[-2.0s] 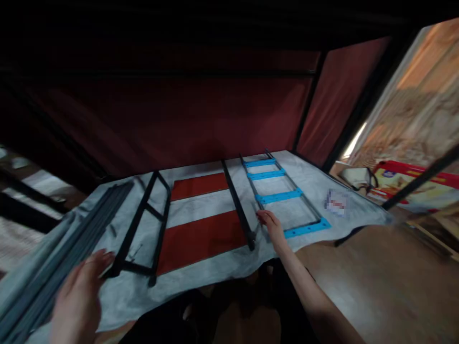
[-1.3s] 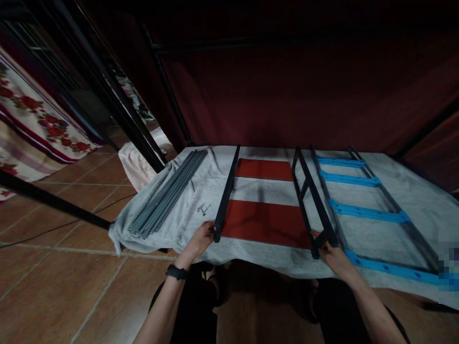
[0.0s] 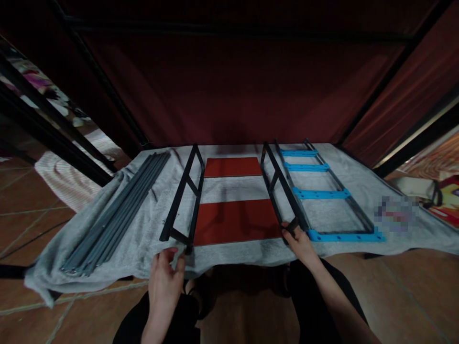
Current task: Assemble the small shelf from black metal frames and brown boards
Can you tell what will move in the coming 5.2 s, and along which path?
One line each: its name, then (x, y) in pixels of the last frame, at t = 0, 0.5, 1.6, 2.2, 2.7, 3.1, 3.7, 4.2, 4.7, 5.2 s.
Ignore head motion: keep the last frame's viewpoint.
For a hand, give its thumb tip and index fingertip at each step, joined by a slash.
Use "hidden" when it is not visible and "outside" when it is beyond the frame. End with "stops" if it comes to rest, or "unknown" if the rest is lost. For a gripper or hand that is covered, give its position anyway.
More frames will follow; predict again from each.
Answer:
black metal side frame: (279, 187) (282, 187) (286, 187) (286, 188) (288, 189) (288, 190) stops
large brown board: (236, 221) (236, 221) (235, 231) (236, 234) (236, 235) (234, 236) (233, 233) stops
left hand: (187, 255)/(184, 252) (243, 205)/(241, 203) (259, 230)/(258, 221) (282, 228)/(301, 208) (287, 225)/(306, 212) (287, 225)/(305, 211) (284, 223)/(301, 207) stops
right hand: (284, 231)/(281, 226) (285, 230)/(281, 225) (287, 234)/(283, 234) (288, 235)/(283, 229) (290, 235)/(281, 222) (292, 234)/(282, 225) (288, 231)/(287, 235) unknown

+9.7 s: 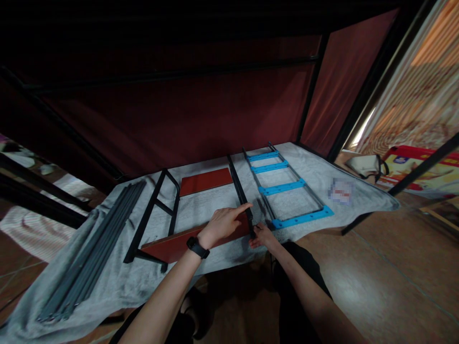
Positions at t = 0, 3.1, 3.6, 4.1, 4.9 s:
large brown board: (196, 240) (192, 245) (198, 240) (201, 237) (207, 234)
right hand: (253, 228)/(251, 229) (241, 236)/(240, 235) (261, 212)/(254, 213) (263, 210)/(256, 211) (262, 208)/(256, 211)

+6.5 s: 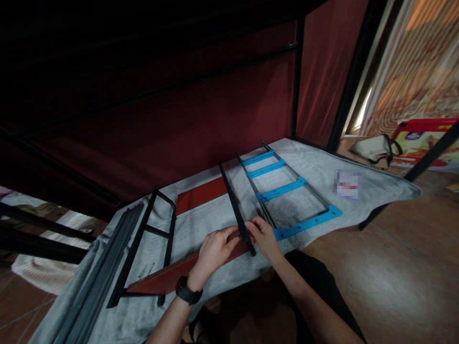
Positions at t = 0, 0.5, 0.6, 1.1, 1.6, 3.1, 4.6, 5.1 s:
left hand: (238, 238)/(241, 231) (237, 238)/(241, 234) (237, 238)/(241, 234) (237, 239)/(240, 236) (237, 239)/(239, 237) stops

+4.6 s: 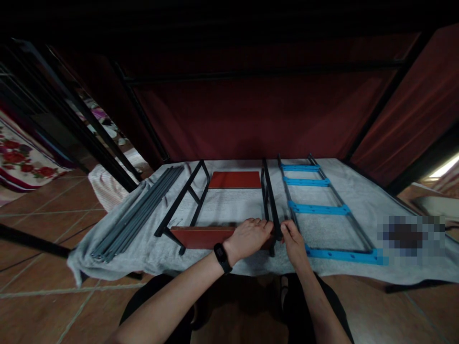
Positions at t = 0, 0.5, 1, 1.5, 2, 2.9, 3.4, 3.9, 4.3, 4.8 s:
black metal side frame: (270, 200) (270, 200) (270, 200) (270, 200) (270, 200) (270, 200) (267, 201) (266, 202) (258, 198) (254, 204)
large brown board: (222, 237) (220, 237) (220, 237) (220, 237) (220, 236) (221, 239) (215, 241) (215, 238) (209, 242) (207, 246)
left hand: (269, 234)/(271, 230) (268, 234)/(271, 232) (271, 233)/(270, 233) (270, 232)/(270, 232) (271, 232)/(270, 233) (256, 241)/(264, 224) (218, 244)/(226, 226) (152, 223)/(163, 217) (160, 228)/(171, 219) (163, 238)/(171, 224)
right hand: (282, 226)/(280, 232) (282, 226)/(279, 231) (283, 227)/(280, 229) (283, 225)/(280, 230) (283, 227)/(280, 229) (288, 231)/(284, 227) (274, 239)/(274, 224) (274, 240)/(279, 223) (252, 239)/(249, 221) (179, 243)/(164, 225)

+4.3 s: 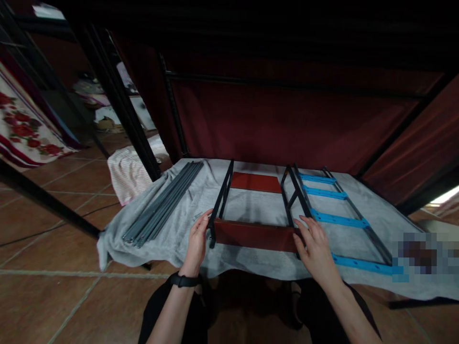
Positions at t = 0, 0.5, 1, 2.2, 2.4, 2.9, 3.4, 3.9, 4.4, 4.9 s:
left hand: (209, 217)/(212, 210) (209, 227)/(211, 215) (206, 242)/(214, 237) (212, 245)/(216, 236) (212, 245)/(217, 233) (212, 243)/(214, 241) stops
right hand: (296, 238)/(293, 221) (227, 233)/(215, 215) (216, 229)/(205, 230) (220, 228)/(209, 229) stops

